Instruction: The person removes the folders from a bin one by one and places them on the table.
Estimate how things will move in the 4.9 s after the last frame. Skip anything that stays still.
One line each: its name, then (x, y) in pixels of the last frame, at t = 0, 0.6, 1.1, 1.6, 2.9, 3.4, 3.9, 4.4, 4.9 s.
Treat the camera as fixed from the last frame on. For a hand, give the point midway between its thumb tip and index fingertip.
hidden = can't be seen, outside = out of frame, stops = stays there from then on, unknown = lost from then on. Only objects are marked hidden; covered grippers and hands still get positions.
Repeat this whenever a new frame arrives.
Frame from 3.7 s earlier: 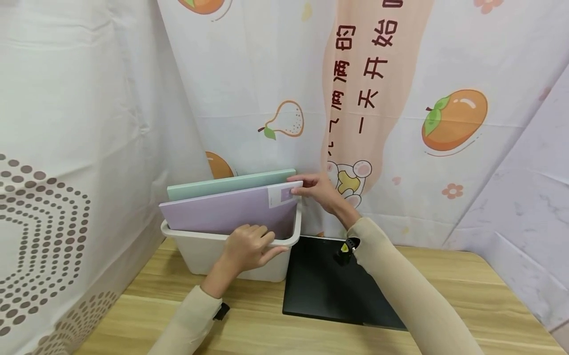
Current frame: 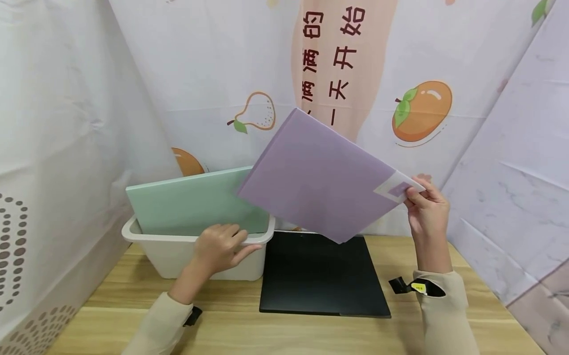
purple folder: (325, 182) (351, 195) (351, 216) (352, 237) (336, 262) (338, 270) (335, 272) (332, 276) (330, 277)
right hand: (413, 182) (434, 194) unknown

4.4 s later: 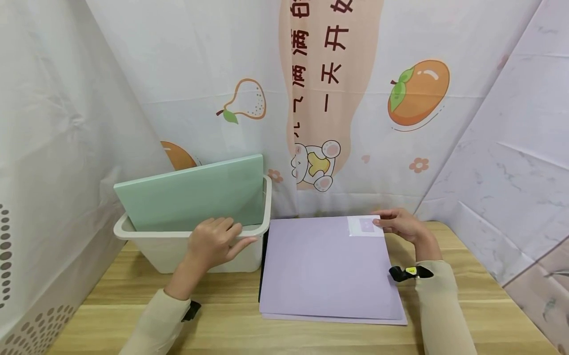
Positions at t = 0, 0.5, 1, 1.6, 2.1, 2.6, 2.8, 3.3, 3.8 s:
purple folder: (330, 267) (328, 268) (327, 266) (329, 266) (326, 268) (331, 261) (330, 258) (325, 257) (324, 258)

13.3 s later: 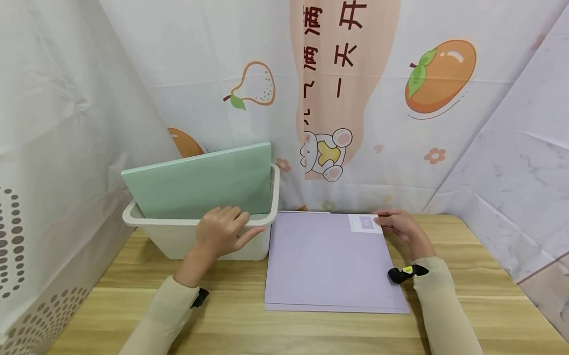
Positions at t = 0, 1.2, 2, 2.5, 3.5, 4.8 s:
right hand: (372, 219) (375, 217) (375, 218) (374, 216) (377, 207) (301, 153)

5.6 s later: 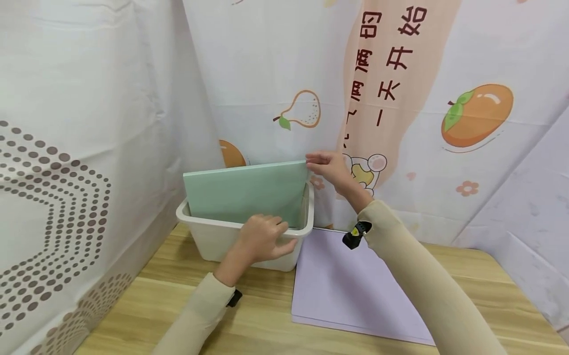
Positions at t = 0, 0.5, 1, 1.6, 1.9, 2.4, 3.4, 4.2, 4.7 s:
right hand: (306, 160) (305, 159) (311, 170) (308, 175) (305, 175) (305, 176) (306, 177) (309, 166) (314, 151)

